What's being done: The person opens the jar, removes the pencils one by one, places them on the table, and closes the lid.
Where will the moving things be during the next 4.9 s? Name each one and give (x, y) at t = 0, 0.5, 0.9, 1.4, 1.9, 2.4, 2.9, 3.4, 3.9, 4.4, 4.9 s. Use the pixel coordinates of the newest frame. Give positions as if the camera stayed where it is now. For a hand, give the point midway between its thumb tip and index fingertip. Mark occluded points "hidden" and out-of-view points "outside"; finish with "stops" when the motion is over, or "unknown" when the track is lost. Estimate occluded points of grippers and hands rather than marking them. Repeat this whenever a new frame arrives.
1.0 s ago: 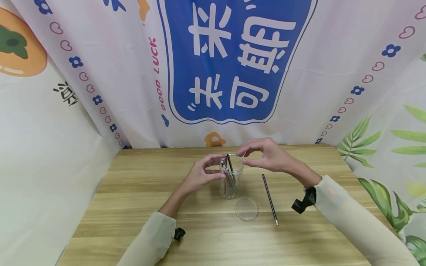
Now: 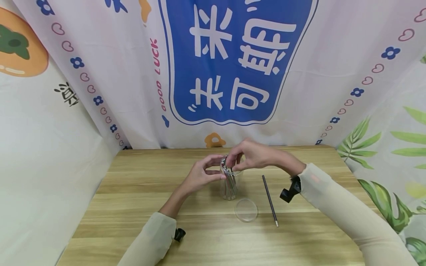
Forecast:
dark blue pencil: hidden hidden hidden hidden (231, 179) (231, 176) (233, 172) (236, 163) (240, 154) (244, 144) (251, 138)
right hand: (224, 169) (223, 171) (222, 172) (222, 171) (223, 169) (224, 164) (229, 158) (233, 146) (239, 131) (249, 118) (258, 111)

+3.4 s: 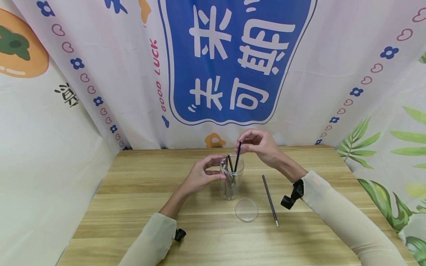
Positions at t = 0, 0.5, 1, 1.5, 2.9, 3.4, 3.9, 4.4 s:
dark blue pencil: (236, 163) (240, 154) (243, 144) (250, 138) (270, 162) (275, 177) (277, 188) (277, 194)
right hand: (233, 146) (239, 131) (249, 118) (258, 111) (266, 133) (265, 149) (267, 161) (267, 168)

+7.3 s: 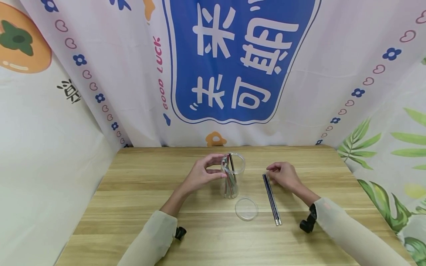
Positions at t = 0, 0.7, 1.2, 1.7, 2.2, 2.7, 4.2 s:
right hand: (262, 171) (254, 156) (245, 155) (231, 161) (224, 163) (221, 167) (227, 154)

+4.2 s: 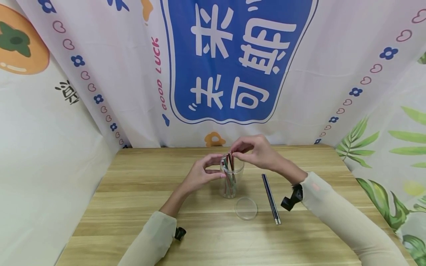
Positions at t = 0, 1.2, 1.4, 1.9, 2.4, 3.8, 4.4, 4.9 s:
red pencil: (233, 171) (243, 150) (249, 140) (258, 132) (272, 137) (282, 184) (279, 194) (278, 196)
right hand: (226, 154) (252, 122) (258, 117) (272, 109) (281, 110) (270, 159) (266, 169) (264, 172)

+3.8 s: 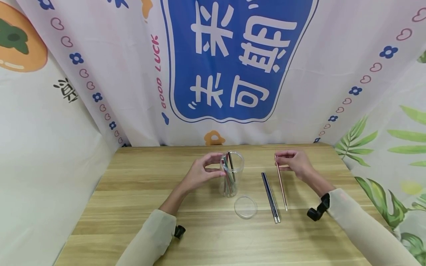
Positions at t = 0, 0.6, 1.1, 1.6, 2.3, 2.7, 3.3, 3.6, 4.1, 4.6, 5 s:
red pencil: (282, 183) (279, 193) (277, 195) (277, 197) stops
right hand: (269, 158) (266, 168) (263, 171) (262, 173) (260, 173) (260, 173) (262, 167) (260, 160) (248, 153) (236, 156) (226, 161)

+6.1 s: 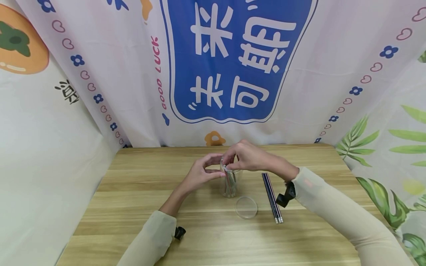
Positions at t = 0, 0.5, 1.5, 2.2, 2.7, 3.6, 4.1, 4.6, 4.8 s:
teal pencil: hidden hidden (232, 171) (236, 162) (239, 154) (247, 139) (258, 131) (270, 136) (274, 139)
right hand: (218, 168) (219, 167) (225, 155) (233, 144) (240, 135) (258, 117) (271, 109) (279, 111) (281, 115)

